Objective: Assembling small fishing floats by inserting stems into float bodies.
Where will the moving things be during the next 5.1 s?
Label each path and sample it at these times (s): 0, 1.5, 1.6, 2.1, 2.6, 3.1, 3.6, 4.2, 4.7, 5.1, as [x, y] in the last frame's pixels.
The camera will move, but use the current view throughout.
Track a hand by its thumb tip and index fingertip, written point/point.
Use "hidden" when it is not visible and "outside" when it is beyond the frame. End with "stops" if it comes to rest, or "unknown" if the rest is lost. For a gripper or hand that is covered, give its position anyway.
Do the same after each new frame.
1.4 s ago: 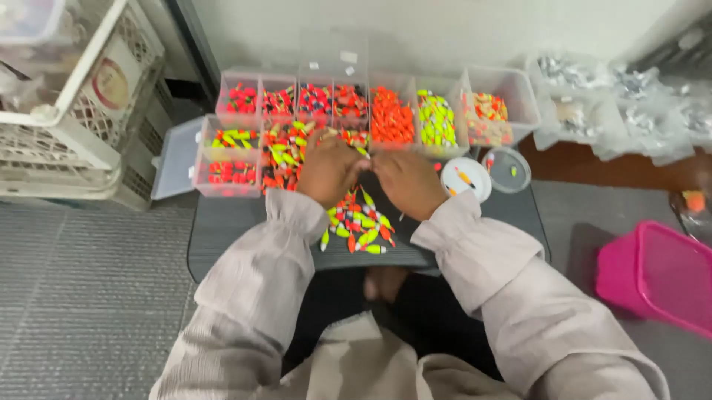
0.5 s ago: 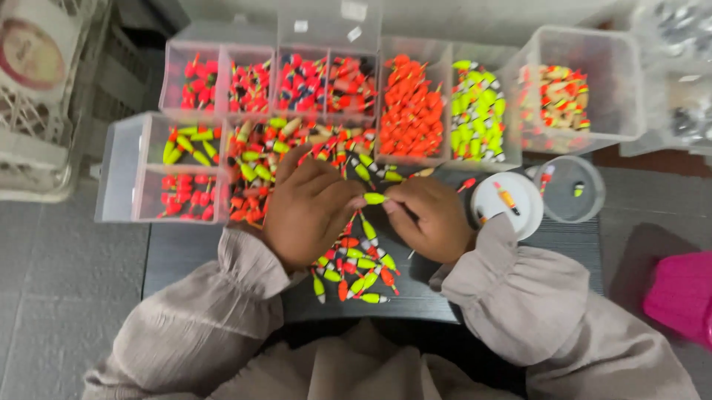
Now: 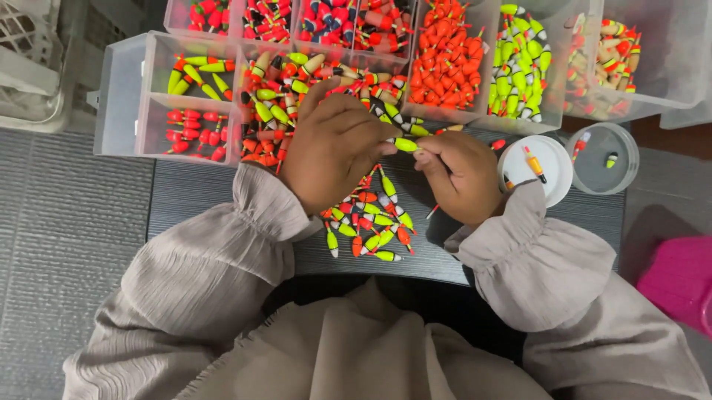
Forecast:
yellow float with white tip: [388, 186] [388, 186] [389, 181] [398, 156] [405, 149] [404, 154] [408, 152] [408, 153] [513, 87] hidden
left hand: [394, 143]/[395, 136] [383, 127]/[393, 112] [387, 139]/[398, 127] [390, 140]/[381, 143] [392, 142]/[383, 144] [388, 147]/[385, 146] [389, 145]/[386, 144] [390, 145]/[388, 143] [387, 138]/[394, 109] [388, 136]/[394, 112]
right hand: [422, 151]/[418, 165] [396, 191]/[403, 179] [382, 192]/[395, 180] [396, 164]/[408, 154] [397, 160]/[415, 133] [406, 157]/[409, 144] [401, 164]/[416, 139] [408, 159]/[414, 139] [514, 96]/[526, 95] [411, 228]/[415, 215]

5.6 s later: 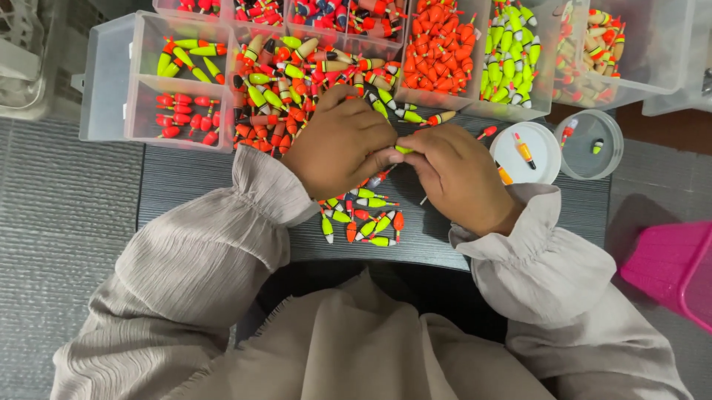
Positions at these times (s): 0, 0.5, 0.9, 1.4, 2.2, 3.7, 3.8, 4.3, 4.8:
yellow float with white tip: [404, 148] [401, 141] [400, 136] [404, 141] [407, 132] hidden hidden hidden hidden
orange and grey float: [377, 179] [377, 179] [377, 179] [377, 179] [377, 179] [377, 179] [376, 175] [397, 136] [399, 134]
left hand: [402, 153]/[390, 146] [404, 151]/[393, 130] [402, 144]/[397, 127] [393, 129]/[397, 137] [403, 134]/[397, 127] [394, 120]/[399, 105] [393, 127]/[401, 112] [404, 138]/[395, 127] [401, 137]/[404, 123]
right hand: [407, 155]/[400, 140] [418, 146]/[415, 143] [417, 145]/[416, 142] [416, 143]/[406, 157] [418, 141]/[417, 151] [394, 180]/[389, 166] [389, 176]/[391, 169] [413, 140]/[409, 131] [419, 140]/[408, 131]

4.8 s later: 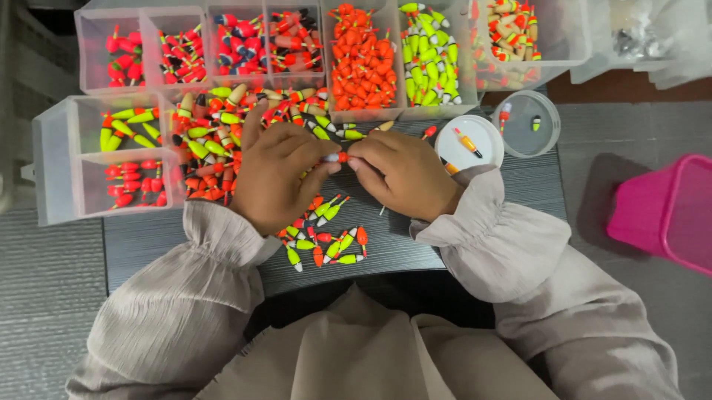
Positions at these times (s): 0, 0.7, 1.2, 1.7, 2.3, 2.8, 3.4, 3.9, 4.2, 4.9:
orange and grey float: [337, 158] [338, 157] [336, 156] [341, 155] [510, 131] stops
red float with dark green tip: [394, 147] [394, 147] [394, 147] [394, 147] [394, 147] [386, 152] [341, 176] stops
left hand: [337, 161]/[336, 148] [336, 160]/[337, 145] [336, 159]/[335, 142] [337, 159]/[336, 146] [328, 149]/[331, 126] [335, 157]/[338, 140] [349, 183]/[342, 163] [354, 187]/[342, 165] stops
right hand: [354, 160]/[343, 153] [354, 161]/[346, 152] [354, 161]/[345, 153] [355, 161]/[350, 151] [530, 101]/[542, 119] [392, 155]/[391, 142] [360, 178]/[357, 170] stops

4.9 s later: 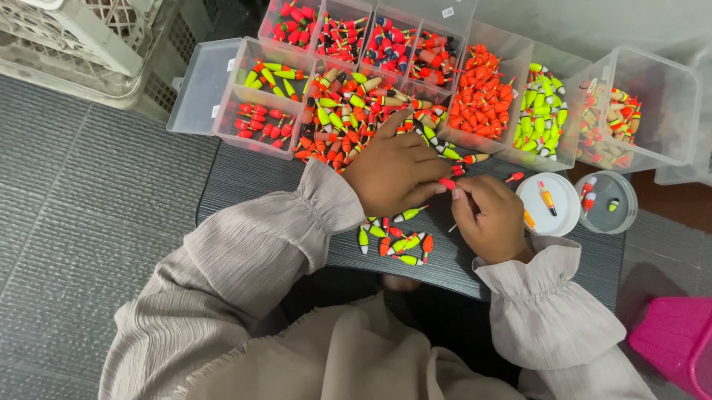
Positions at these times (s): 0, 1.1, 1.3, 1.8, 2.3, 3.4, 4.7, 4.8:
red float with dark green tip: [447, 183] [399, 90] hidden hidden hidden hidden hidden hidden
yellow float with white tip: [408, 214] [408, 214] [408, 214] [406, 213] [428, 188] [449, 177] [434, 188] [436, 189]
left hand: [448, 190]/[445, 175] [400, 99]/[401, 93] [295, 52]/[299, 15] [354, 66]/[361, 39] [437, 193]/[422, 173] [457, 185]/[446, 169] [433, 189]/[447, 181] [435, 188]/[447, 183]
right hand: [456, 187]/[451, 186] [447, 193]/[449, 174] [441, 196]/[443, 177] [421, 215]/[418, 204] [440, 192]/[441, 190] [465, 179]/[456, 191] [446, 198]/[443, 195] [447, 197]/[445, 195]

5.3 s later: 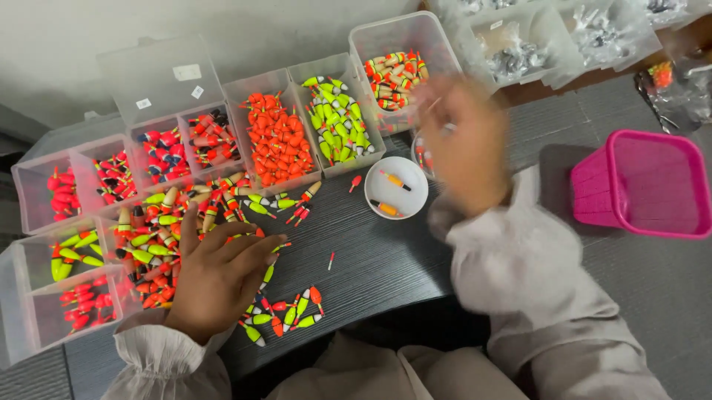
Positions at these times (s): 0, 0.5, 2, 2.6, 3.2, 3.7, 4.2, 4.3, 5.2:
clear plastic tub of wooden floats: [404, 67] [417, 51] [416, 66] [415, 69] [408, 77] stops
left hand: [267, 255]/[280, 240] [268, 249]/[277, 235] [263, 244]/[277, 232] [265, 245]/[277, 234] [261, 246]/[275, 234] [265, 249]/[272, 238] [260, 251]/[268, 239] [260, 250]/[269, 237] [318, 264]/[303, 263]
right hand: [426, 101]/[417, 95] [468, 83]/[451, 67] [467, 90]/[458, 62] [467, 94]/[459, 63] [434, 80]/[436, 80] [433, 83]/[431, 87] [433, 80]/[432, 90] [434, 85]/[432, 94] [320, 253]/[317, 240]

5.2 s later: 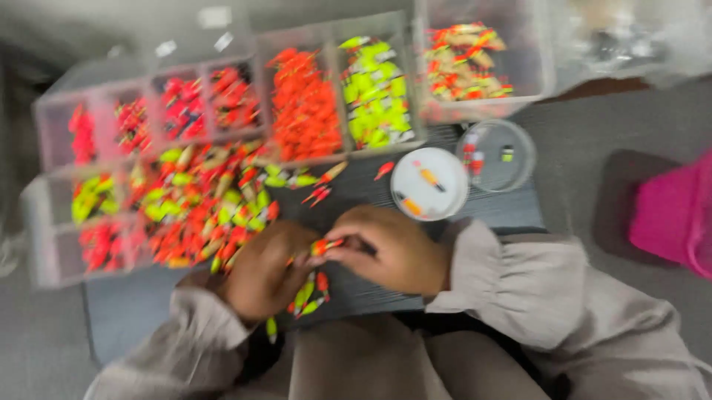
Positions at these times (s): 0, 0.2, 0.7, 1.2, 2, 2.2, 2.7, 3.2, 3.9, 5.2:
yellow float with white tip: hidden hidden [272, 268] [294, 264] [292, 265] [284, 274] [286, 276] hidden hidden hidden
wooden float with orange top: [320, 247] [317, 252] [302, 268] [315, 264] [312, 266] [305, 277] [308, 277] [307, 251] [281, 232] [299, 246]
thin white and yellow stem: hidden hidden [343, 255] [344, 246] [326, 250] [322, 268] [321, 273] [328, 250] [336, 222] [305, 261]
left hand: [326, 259]/[311, 255] [320, 258]/[312, 249] [306, 281]/[283, 278] [314, 270]/[305, 257] [311, 277]/[306, 258] [306, 284]/[300, 260] [304, 289]/[305, 270] [317, 260]/[303, 247] [287, 233]/[296, 205] [310, 251]/[312, 233]
right hand: [330, 253]/[329, 237] [324, 255]/[323, 242] [342, 245]/[334, 254] [345, 236]/[341, 251] [335, 238]/[331, 237] [328, 252]/[325, 253] [321, 268]/[321, 265] [306, 247]/[303, 243] [346, 218]/[322, 204] [316, 255]/[311, 252]

